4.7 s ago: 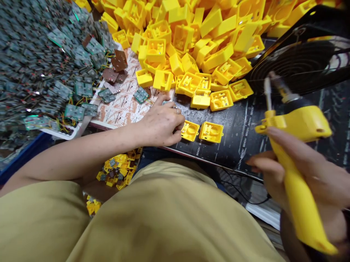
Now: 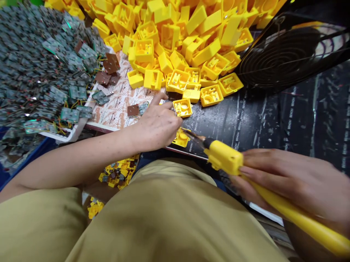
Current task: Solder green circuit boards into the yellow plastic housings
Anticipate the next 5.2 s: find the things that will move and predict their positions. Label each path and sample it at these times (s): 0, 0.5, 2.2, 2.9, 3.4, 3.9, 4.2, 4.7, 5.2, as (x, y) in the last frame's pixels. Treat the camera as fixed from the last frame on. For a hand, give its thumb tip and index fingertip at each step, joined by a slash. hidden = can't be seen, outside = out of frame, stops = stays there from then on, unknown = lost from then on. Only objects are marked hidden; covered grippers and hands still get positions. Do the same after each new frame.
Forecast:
yellow soldering gun: (232, 163) hidden (205, 116) (213, 142) (220, 163) (232, 161) (234, 160) (218, 158) (227, 157)
left hand: (175, 125)/(168, 132) (175, 125)/(168, 129) (160, 128)/(162, 130) (169, 128)/(166, 131) (173, 123)/(169, 127) stops

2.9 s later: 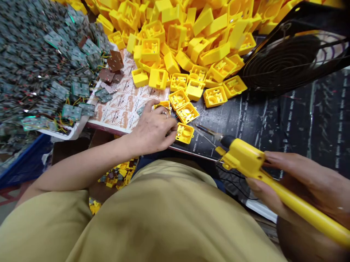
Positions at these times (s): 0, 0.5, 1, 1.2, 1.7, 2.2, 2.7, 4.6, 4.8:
yellow soldering gun: (220, 142) (227, 162) (239, 160) (242, 159) (225, 158) (234, 156) (246, 154) hidden hidden
left hand: (174, 128)/(170, 131) (178, 123)/(173, 127) (178, 123)/(172, 127) (178, 123)/(172, 126) (178, 124)/(173, 129) (178, 125)/(172, 129) (180, 125)/(174, 127) (176, 132)/(171, 129) (167, 140)/(170, 118)

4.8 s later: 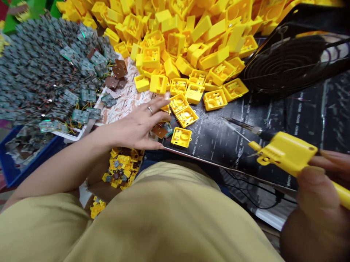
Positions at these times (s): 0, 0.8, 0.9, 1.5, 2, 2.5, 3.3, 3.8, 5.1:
yellow soldering gun: hidden hidden (281, 111) (230, 108) (232, 121) (199, 119) (203, 124) (227, 119) (204, 115)
yellow plastic housing: hidden hidden hidden (185, 136) (180, 133) (171, 103) (165, 138) (170, 132) (170, 132)
yellow plastic housing: hidden hidden hidden (213, 124) (211, 137) (181, 132) (178, 139) (177, 135) (177, 135)
left hand: (166, 142)/(170, 121) (186, 114)/(195, 98) (198, 110)/(207, 92) (194, 121)/(192, 120) (179, 140)/(187, 123) (170, 114)/(179, 104) (167, 145)/(172, 123) (120, 87)/(124, 76) (134, 95)/(144, 89)

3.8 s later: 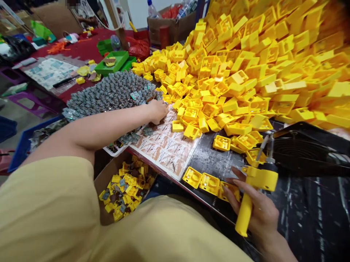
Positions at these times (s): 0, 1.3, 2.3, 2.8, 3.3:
yellow soldering gun: (254, 183) (236, 174) (222, 166) (234, 190) (252, 226)
yellow plastic housing: (227, 192) (237, 195) stops
green circuit board with brown plate: hidden (181, 141) (172, 108) hidden hidden
green circuit board with brown plate: hidden (187, 139) (175, 138) stops
left hand: (160, 121)/(165, 115) (174, 134)/(182, 131) (181, 95)/(175, 96) (188, 168)/(187, 170) (189, 174)/(188, 175)
right hand: (224, 186)/(232, 178) (207, 188)/(215, 176) (196, 182)/(206, 169) unknown

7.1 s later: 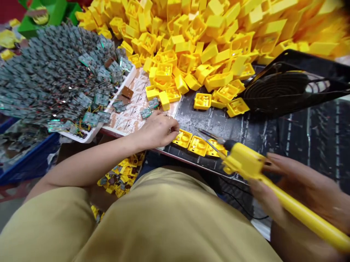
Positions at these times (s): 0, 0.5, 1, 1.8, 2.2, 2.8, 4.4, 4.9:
yellow soldering gun: (249, 166) (213, 160) (232, 158) (232, 155) (255, 136) (238, 130) (229, 132) (242, 135)
yellow plastic housing: (183, 138) (183, 138) (183, 138) (183, 138) (183, 138) (183, 138) (167, 130) (164, 129)
yellow plastic housing: (215, 148) (215, 148) (215, 148) (215, 148) (215, 148) (216, 147) (197, 143) (197, 143)
green circuit board with brown plate: (149, 108) (149, 108) (149, 108) (149, 108) (149, 108) (149, 108) (157, 138) (150, 130)
left hand: (174, 132)/(174, 133) (176, 130)/(175, 131) (176, 130)/(175, 131) (177, 131)/(175, 131) (161, 106)/(166, 100) (161, 87)/(165, 84) (163, 128)/(162, 128) (148, 125)/(150, 128)
right hand: (243, 175)/(254, 157) (209, 167)/(219, 169) (233, 166)/(235, 175) (235, 168)/(238, 159) (225, 156)/(227, 147) (204, 152)/(213, 134) (201, 146)/(206, 141) unknown

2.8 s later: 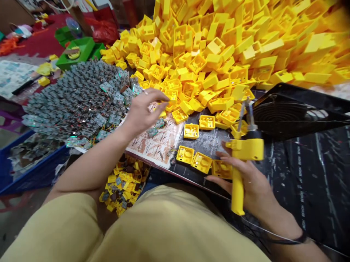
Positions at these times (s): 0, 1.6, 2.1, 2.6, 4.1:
yellow soldering gun: (243, 154) (233, 157) (246, 160) (261, 165) (242, 188)
yellow plastic housing: (185, 154) (173, 149) (170, 148) (172, 146) hidden
yellow plastic housing: (222, 169) (203, 164) stops
green circuit board with brown plate: (155, 129) (163, 157) (157, 149) (165, 156) hidden
left hand: (169, 111)/(172, 108) (169, 147)/(168, 147) (155, 143)/(157, 146) (163, 149)/(170, 151) (182, 148)/(179, 149)
right hand: (210, 174)/(218, 157) (206, 168)/(211, 164) unknown

